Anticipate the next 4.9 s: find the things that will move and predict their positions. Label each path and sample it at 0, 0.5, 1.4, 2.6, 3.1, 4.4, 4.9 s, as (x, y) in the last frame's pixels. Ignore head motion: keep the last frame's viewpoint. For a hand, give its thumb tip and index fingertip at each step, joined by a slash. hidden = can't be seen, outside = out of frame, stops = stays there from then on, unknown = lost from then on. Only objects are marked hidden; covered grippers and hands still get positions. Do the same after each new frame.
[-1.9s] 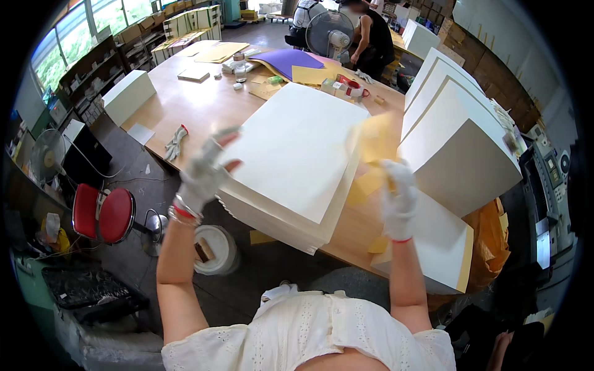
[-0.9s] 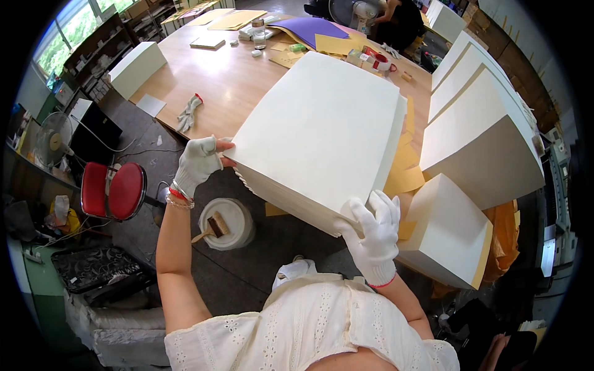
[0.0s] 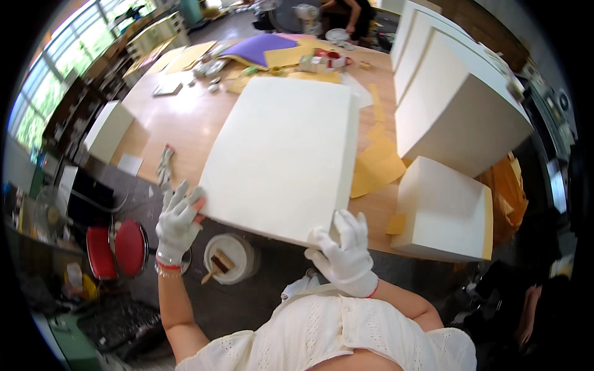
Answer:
thick block of white paper: (278, 156) (294, 147) (268, 142) (274, 142) stops
thick block of white paper: (447, 204) (447, 204) (447, 204) (457, 207) (454, 191) (454, 197) (454, 198)
left hand: (196, 218)/(200, 201) (205, 206)/(198, 177) (207, 113)/(215, 119) (465, 251)/(475, 242) (461, 243)/(473, 237) (461, 249)/(475, 241) (466, 244)/(476, 237)
right hand: (313, 253)/(317, 233) (310, 255)/(317, 234) (313, 182)/(335, 152) (438, 293)/(436, 284) (442, 289)/(435, 280) (443, 291)/(438, 283) (472, 282)/(470, 266)

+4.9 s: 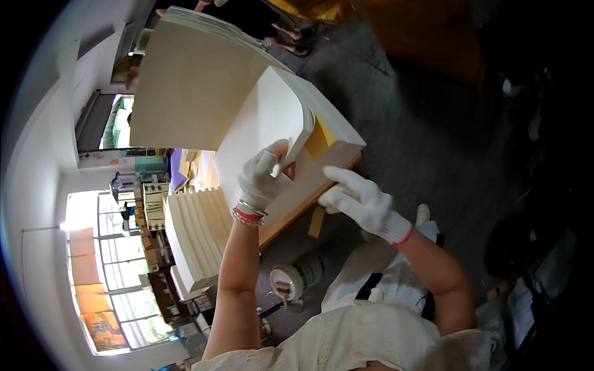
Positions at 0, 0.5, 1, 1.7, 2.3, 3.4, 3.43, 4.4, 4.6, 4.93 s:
thick block of white paper: (265, 130) (235, 168) (150, 211) (148, 215) (107, 248) (187, 244) (169, 267) (163, 281) (162, 282) (164, 267)
left hand: (290, 165)/(285, 146) (295, 162)/(285, 143) (160, 220)/(147, 219) (138, 220)/(132, 222) (112, 273)/(94, 282) (177, 256)/(177, 249) (180, 262)/(181, 255) (201, 285)/(194, 285) stops
right hand: (334, 198)/(328, 172) (299, 169)/(290, 163) (264, 220)/(249, 201) (274, 230)/(250, 215) (173, 253)/(161, 233) (194, 278)/(188, 254) (198, 281)/(190, 259) (210, 275)/(193, 266) (210, 275)/(193, 266) (211, 280)/(194, 272)

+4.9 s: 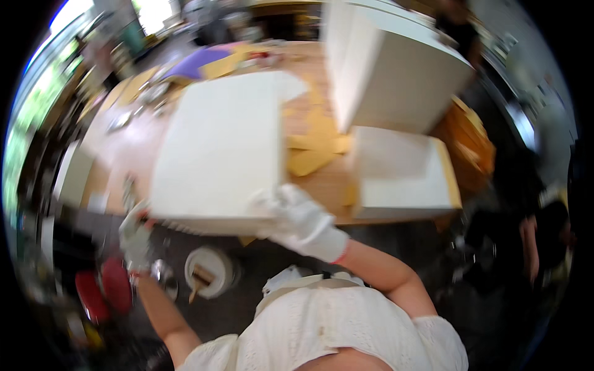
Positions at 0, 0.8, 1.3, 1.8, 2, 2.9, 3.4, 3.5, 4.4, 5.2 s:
thick block of white paper: (223, 147) (213, 138) stops
thick block of white paper: (401, 170) (414, 165) (411, 156) (414, 158) (416, 157) (425, 164) (428, 165) (429, 166) (440, 170) (340, 114)
left hand: (149, 218)/(144, 207) (426, 208)/(436, 194) (421, 199)/(435, 188) (421, 199)/(436, 188) (418, 200)/(436, 189) (425, 204)/(437, 191) (425, 204)/(435, 190) (425, 204)/(437, 191) (431, 202)/(444, 189) (340, 130)/(304, 111)
right hand: (268, 234)/(260, 204) (411, 261)/(408, 250) (417, 259)/(417, 250) (418, 260)/(417, 252) (420, 258)/(419, 249) (421, 256)/(422, 246) (421, 257)/(420, 246) (421, 257)/(420, 246) (448, 209)/(439, 203) (355, 217)/(358, 202)

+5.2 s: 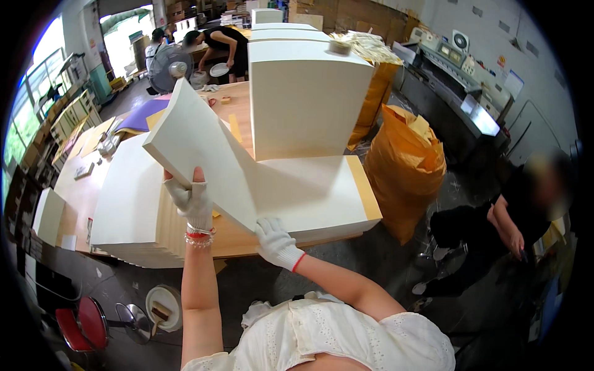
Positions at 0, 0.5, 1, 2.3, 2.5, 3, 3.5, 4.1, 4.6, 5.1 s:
thick block of white paper: (204, 153) (192, 125) (192, 85) (126, 195) (126, 195) (133, 189) (126, 183) stops
thick block of white paper: (314, 193) (314, 193) (314, 193) (314, 193) (314, 193) (314, 193) (314, 193) (344, 182) (348, 175) (349, 176)
left hand: (199, 167)/(173, 157) (172, 113)/(153, 110) (236, 83)/(205, 33) (94, 246)/(95, 237) (94, 245)/(94, 237) (94, 247)/(91, 236) (269, 230)/(275, 218) (356, 219)/(366, 207) (355, 217)/(366, 214) (356, 217)/(368, 216)
right hand: (261, 244)/(259, 229) (264, 248)/(262, 226) (202, 189)/(214, 157) (157, 244)/(148, 220) (158, 245)/(149, 222) (161, 254)/(149, 230) (284, 281)/(283, 265) (342, 284)/(343, 277) (351, 291)/(351, 285) (360, 262)/(363, 251)

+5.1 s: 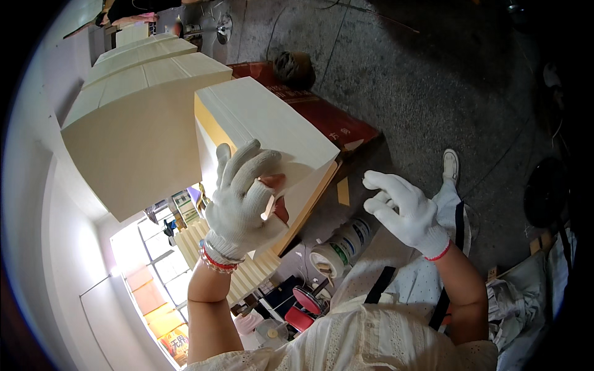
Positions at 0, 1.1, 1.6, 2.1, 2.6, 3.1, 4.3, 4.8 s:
thick block of white paper: (209, 153) (227, 174) (222, 176) (179, 240) (182, 239) (146, 272) (207, 275) (211, 276)
yellow paper strip: (211, 127) (229, 150) (197, 150) hidden hidden hidden hidden hidden
left hand: (269, 202)/(273, 191) (274, 242)/(224, 207) (237, 221)/(222, 214) (195, 273)/(196, 274) (178, 270)/(178, 267) (163, 302)/(161, 304) (233, 298)/(226, 293) (237, 298)/(232, 293)
right hand: (377, 205)/(373, 178) (275, 240)/(278, 247) (255, 234)/(251, 215) (271, 245)/(255, 243) (278, 246)/(256, 243) (228, 266)/(204, 257) (226, 301)/(211, 293) (231, 298)/(217, 293)

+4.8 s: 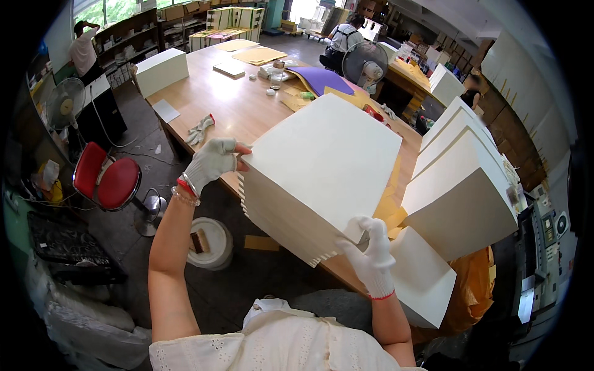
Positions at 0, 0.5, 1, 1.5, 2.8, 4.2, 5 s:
thick block of white paper: (325, 160) (325, 158) (337, 155) (360, 158) stops
thick block of white paper: (422, 274) (422, 274) (422, 274) (422, 274) (428, 271) (433, 275) (436, 213)
left hand: (235, 162)/(247, 153) (236, 162)/(247, 152) (240, 151)/(247, 144) (251, 153)/(247, 130) (418, 304)/(429, 306) (422, 309)/(435, 308) (439, 253)/(440, 239)
right hand: (340, 242)/(359, 223) (338, 241)/(358, 222) (328, 248)/(353, 222) (331, 284)/(346, 257) (398, 338)/(405, 329) (423, 329)/(423, 321) (394, 298)/(405, 285)

